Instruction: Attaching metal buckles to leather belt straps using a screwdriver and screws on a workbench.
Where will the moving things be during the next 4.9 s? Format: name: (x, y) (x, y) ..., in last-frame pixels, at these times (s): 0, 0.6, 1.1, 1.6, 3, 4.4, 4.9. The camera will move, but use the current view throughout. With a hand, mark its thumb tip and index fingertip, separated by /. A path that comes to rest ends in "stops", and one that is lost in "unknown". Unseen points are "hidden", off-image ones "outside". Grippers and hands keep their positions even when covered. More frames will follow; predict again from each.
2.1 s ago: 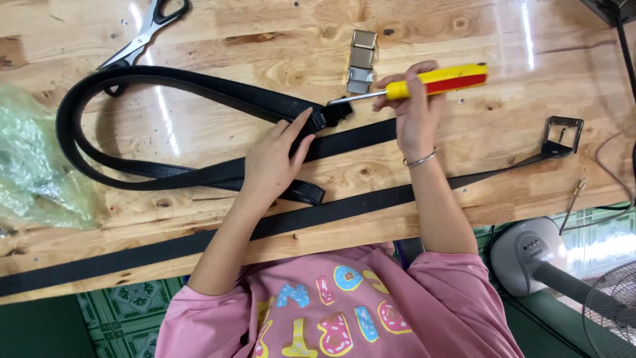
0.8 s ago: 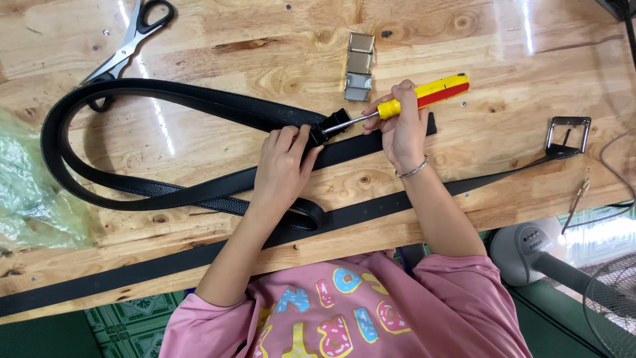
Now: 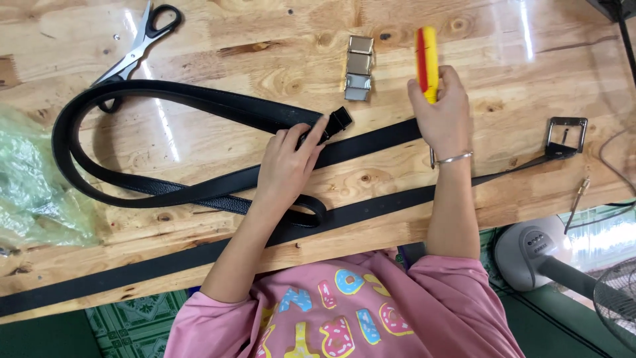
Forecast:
black metal buckle: (337, 121) (329, 127) (339, 138) (354, 151) (350, 147) (348, 147) (362, 141)
narrow textured black belt strap: (107, 176) (110, 179) (108, 180) (112, 181) (112, 177) (113, 181) (123, 182)
left hand: (319, 142)/(323, 117) (319, 146)/(317, 134) (308, 156)/(310, 140) (323, 157)/(325, 147) (318, 151)/(321, 143) (328, 151)/(335, 138) (359, 138)/(356, 129)
right hand: (412, 80)/(424, 79) (344, 140)/(324, 113) (335, 151)/(327, 128) (349, 165)/(340, 144) (339, 160)/(334, 134) (338, 156)/(336, 147) (346, 142)/(355, 121)

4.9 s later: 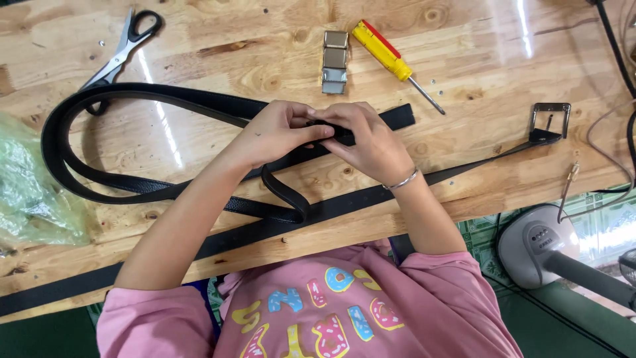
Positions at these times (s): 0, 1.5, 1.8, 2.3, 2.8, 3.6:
black metal buckle: (336, 132) (359, 150) (359, 148) (362, 161) (373, 156) (405, 172)
narrow textured black belt strap: (101, 177) (96, 182) (102, 179) (102, 179) (105, 181) (137, 174)
left hand: (332, 129)/(332, 122) (358, 163)/(361, 180) (363, 161)/(365, 180) (363, 173)/(366, 200) (370, 176)/(369, 203) (351, 218)/(362, 196)
right hand: (322, 134)/(326, 112) (357, 174)/(343, 138) (361, 175)/(346, 141) (364, 187)/(345, 153) (381, 183)/(358, 151) (414, 204)/(398, 161)

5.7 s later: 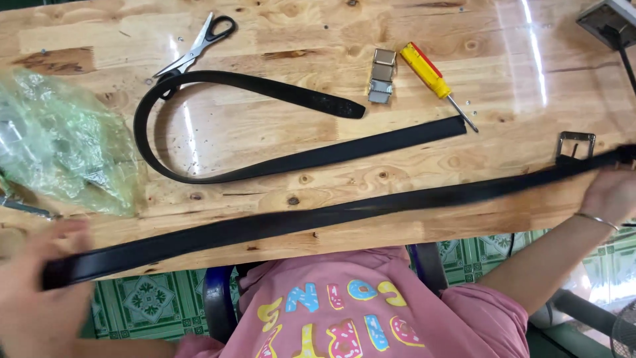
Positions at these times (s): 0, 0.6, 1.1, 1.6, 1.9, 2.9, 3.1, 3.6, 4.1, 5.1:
black metal buckle: (625, 155) (561, 96) (554, 98) stops
narrow textured black belt strap: (333, 213) (312, 191) (342, 193) stops
gold and silver metal buckle: (382, 76) (382, 76) (382, 76) (380, 76) (412, 78) (455, 81) (449, 81) (470, 86) (462, 94) (465, 102)
left hand: (83, 240)/(78, 250) (203, 216)/(197, 181) (363, 141)/(351, 128) (381, 91)/(364, 80) (399, 109)/(390, 76) (407, 136)/(411, 107) (407, 134)/(412, 107) (408, 139)/(417, 114) (410, 143)/(413, 106) (408, 135)/(414, 108)
right hand: (634, 161)/(634, 156) (559, 101)/(585, 75) (465, 337)/(433, 308) (422, 234)/(453, 195) (413, 90)/(391, 99) (449, 77)/(432, 75) (442, 79)/(427, 76) (454, 82)/(447, 75) (444, 93)/(443, 82) (448, 97)/(454, 85)

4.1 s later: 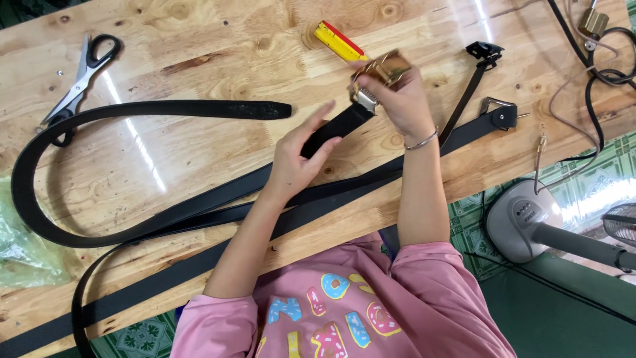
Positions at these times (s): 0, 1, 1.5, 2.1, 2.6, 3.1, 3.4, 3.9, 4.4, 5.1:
wide smooth black belt strap: (35, 221) (35, 222) (37, 216) (38, 216) (37, 216) (37, 215) (39, 215) (42, 214) stops
gold and silver metal buckle: (380, 77) (382, 86) (384, 91) (375, 90) (375, 88) (380, 86) (385, 86) (381, 97) (384, 87) (391, 80)
left hand: (338, 141)/(330, 101) (333, 134)/(331, 103) (340, 129)/(343, 99) (344, 111)/(344, 105) (345, 108)/(346, 99) (342, 111)/(342, 101) (348, 112)/(349, 99) (352, 116)/(352, 104) (362, 107)/(362, 81) (374, 94)/(378, 91)
right hand: (360, 80)/(358, 67) (364, 84)/(367, 69) (365, 83)/(368, 69) (364, 80)/(367, 66) (370, 78)/(360, 63) (369, 80)/(358, 68) (373, 80)/(364, 67) (371, 90)/(368, 71) (388, 82)/(369, 66) (399, 61)/(375, 69)

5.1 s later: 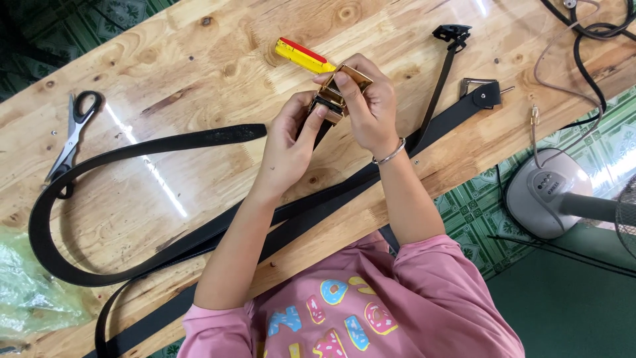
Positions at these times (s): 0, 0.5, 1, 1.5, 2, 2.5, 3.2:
wide smooth black belt strap: (55, 266) (55, 265) (53, 269) (62, 268) (40, 290) outside outside
gold and silver metal buckle: (341, 91) (345, 82) (347, 81) (340, 88) (344, 107) (282, 215) (235, 250)
left hand: (324, 108)/(330, 104) (328, 115)/(330, 99) (324, 145)/(318, 118) (330, 145)/(316, 144) (310, 171)/(285, 146) (54, 349)/outside outside
right hand: (339, 74)/(323, 83) (346, 61)/(329, 81) (350, 59)/(335, 81) (337, 67)/(326, 67) (365, 67)/(343, 72) (307, 218)/(314, 202) (254, 241)/(252, 215)

